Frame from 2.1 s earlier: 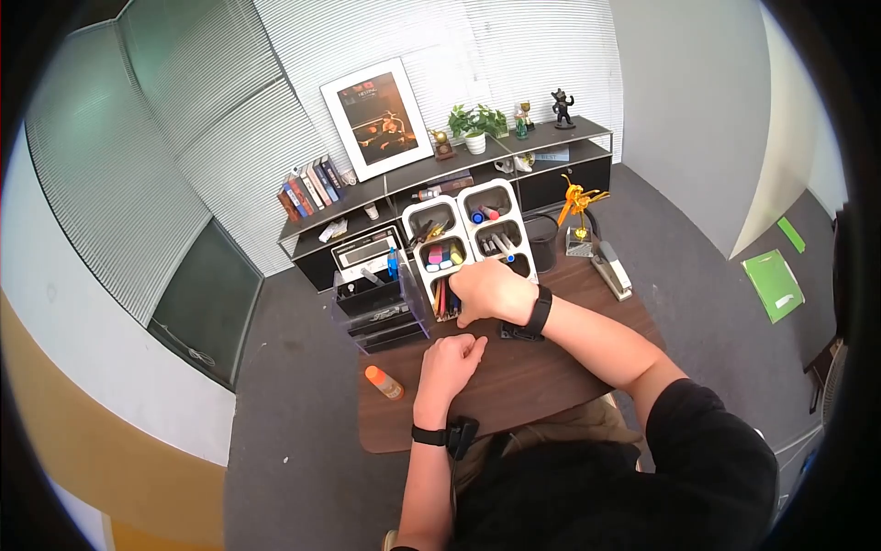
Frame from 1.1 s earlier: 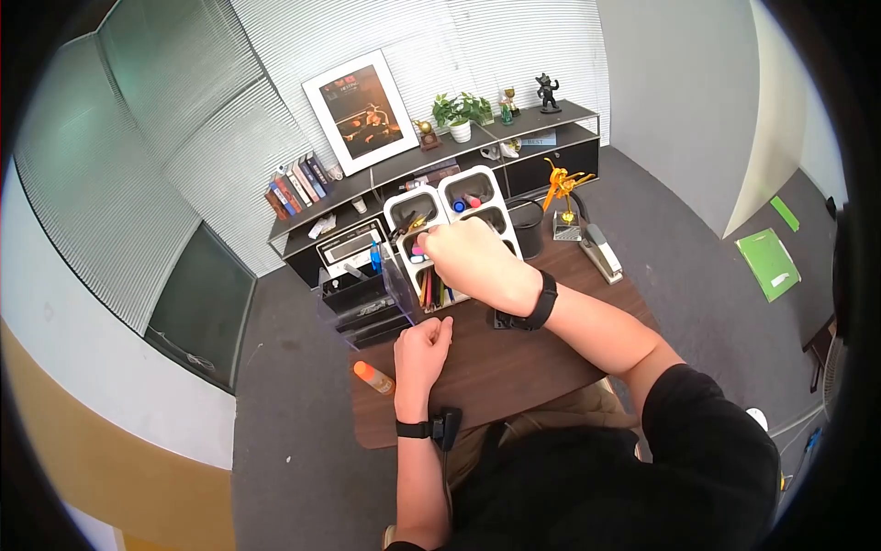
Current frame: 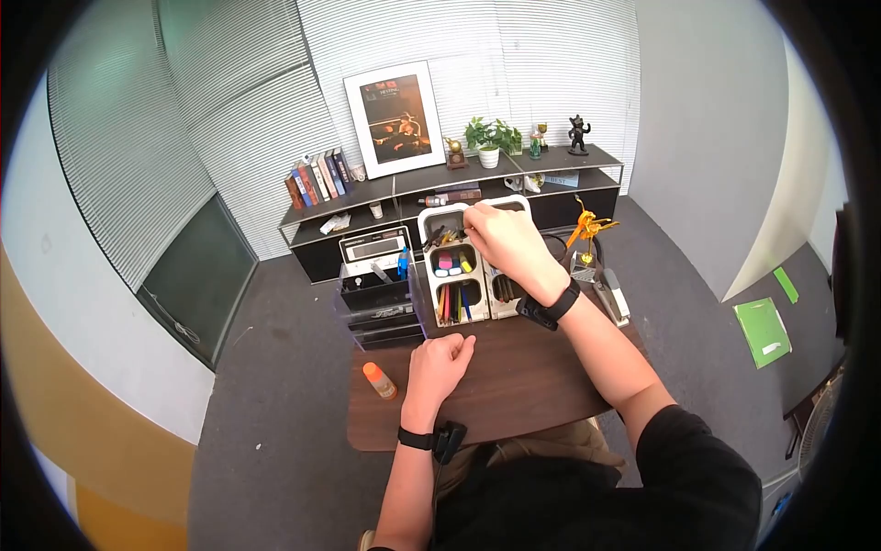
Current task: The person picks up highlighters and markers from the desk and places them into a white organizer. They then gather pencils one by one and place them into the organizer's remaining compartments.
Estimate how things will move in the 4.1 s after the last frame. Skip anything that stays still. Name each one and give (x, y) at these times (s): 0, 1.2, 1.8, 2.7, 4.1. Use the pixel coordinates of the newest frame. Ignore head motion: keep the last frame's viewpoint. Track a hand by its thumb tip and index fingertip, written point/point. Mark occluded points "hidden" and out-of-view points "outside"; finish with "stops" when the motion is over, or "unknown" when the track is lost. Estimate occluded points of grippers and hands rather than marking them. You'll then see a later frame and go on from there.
right hand: (470, 229)/(475, 226) (457, 236)/(460, 229) (459, 251)/(453, 232) (446, 265)/(430, 240) (469, 318)/(473, 304)

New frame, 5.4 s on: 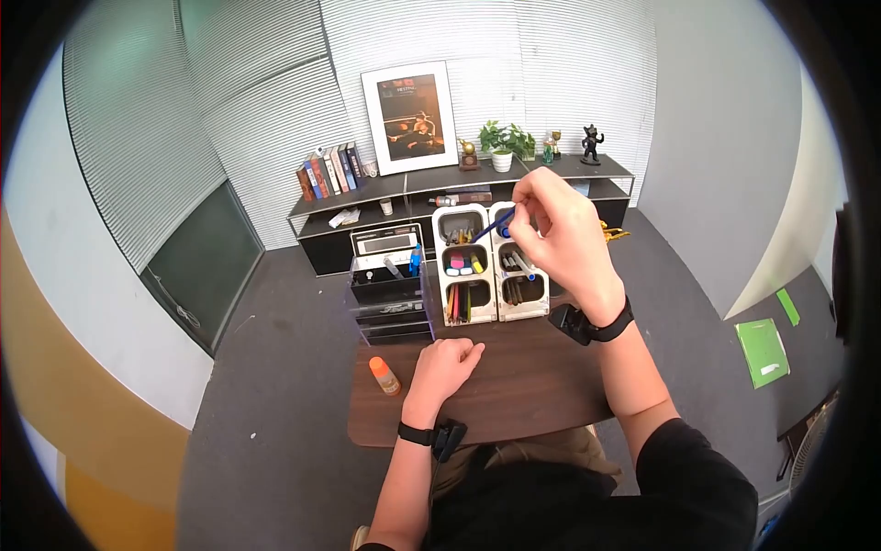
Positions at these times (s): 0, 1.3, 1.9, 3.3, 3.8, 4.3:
brown pencil: hidden hidden hidden (473, 216) (464, 236) hidden
right hand: (518, 214)/(523, 205) (474, 249)/(468, 233) (475, 326)/(479, 307) (487, 213)/(489, 205) (479, 236)/(477, 231) (496, 242)/(495, 235)

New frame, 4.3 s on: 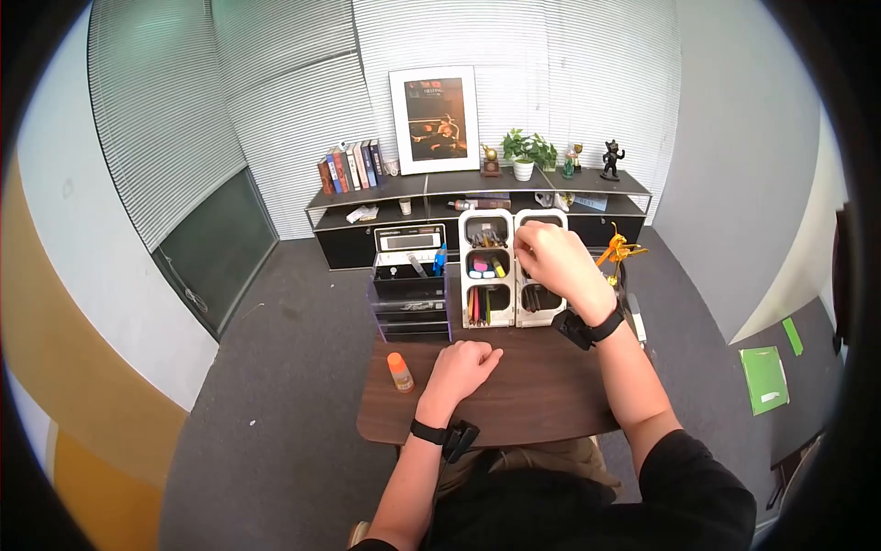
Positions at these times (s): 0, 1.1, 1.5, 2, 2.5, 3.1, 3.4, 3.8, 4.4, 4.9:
olive green pencil: (482, 306) (492, 259) (498, 230) (479, 241) hidden hidden hidden hidden hidden hidden
black pencil: hidden hidden hidden hidden hidden hidden hidden hidden (475, 298) (472, 234)
right hand: (522, 248)/(521, 242) (504, 277)/(503, 268) (532, 237)/(539, 234) (499, 243)/(501, 236) (502, 249)/(499, 241) (482, 327)/(482, 313) (487, 326)/(485, 311) (490, 328)/(481, 316) (483, 282)/(480, 274) (501, 231)/(501, 223)

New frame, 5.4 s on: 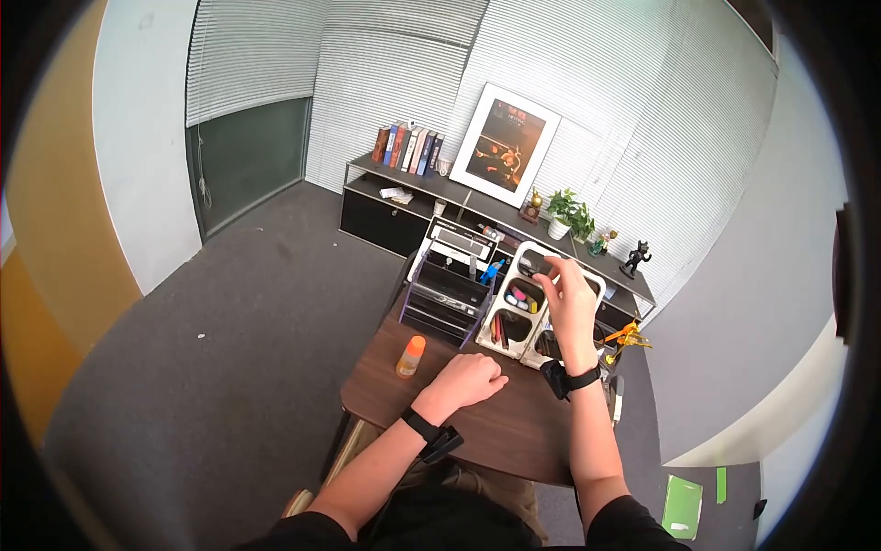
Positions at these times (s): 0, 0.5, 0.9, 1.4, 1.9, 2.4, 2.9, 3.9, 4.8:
dark blue pencil: hidden hidden hidden hidden hidden (538, 312) (572, 267) (559, 276) hidden
left hand: (504, 380)/(483, 385) (505, 379)/(483, 385) (506, 382)/(484, 385) (506, 382)/(482, 384) (505, 379)/(481, 386) (503, 337)/(487, 360) (458, 312)/(470, 347) (434, 287)/(453, 328) (447, 286)/(457, 322)
right hand: (540, 276)/(548, 266) (543, 280)/(545, 273) (512, 359)/(521, 337) (508, 348)/(509, 334) (509, 342)/(511, 332) (581, 297)/(587, 290) (584, 271)/(591, 266) (570, 276)/(572, 272) (496, 355)/(511, 342)

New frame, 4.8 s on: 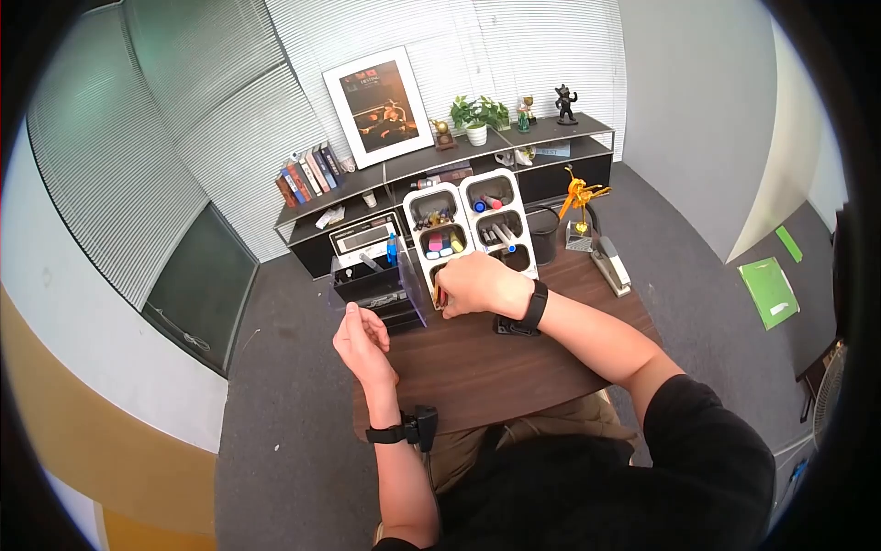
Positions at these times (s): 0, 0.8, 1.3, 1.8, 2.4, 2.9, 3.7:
dark brown pencil: hidden hidden (491, 163) (446, 189) (446, 213) (451, 212) hidden
left hand: (344, 304)/(377, 324) (348, 295)/(379, 319) (350, 298)/(381, 325) (407, 303)/(433, 330) (425, 305)/(446, 334) stops
right hand: (448, 316)/(456, 294) (462, 247)/(463, 245) (492, 170)/(497, 159) (457, 192)/(454, 179) (460, 215)/(459, 207) (470, 218)/(466, 210) (468, 215)/(462, 209)

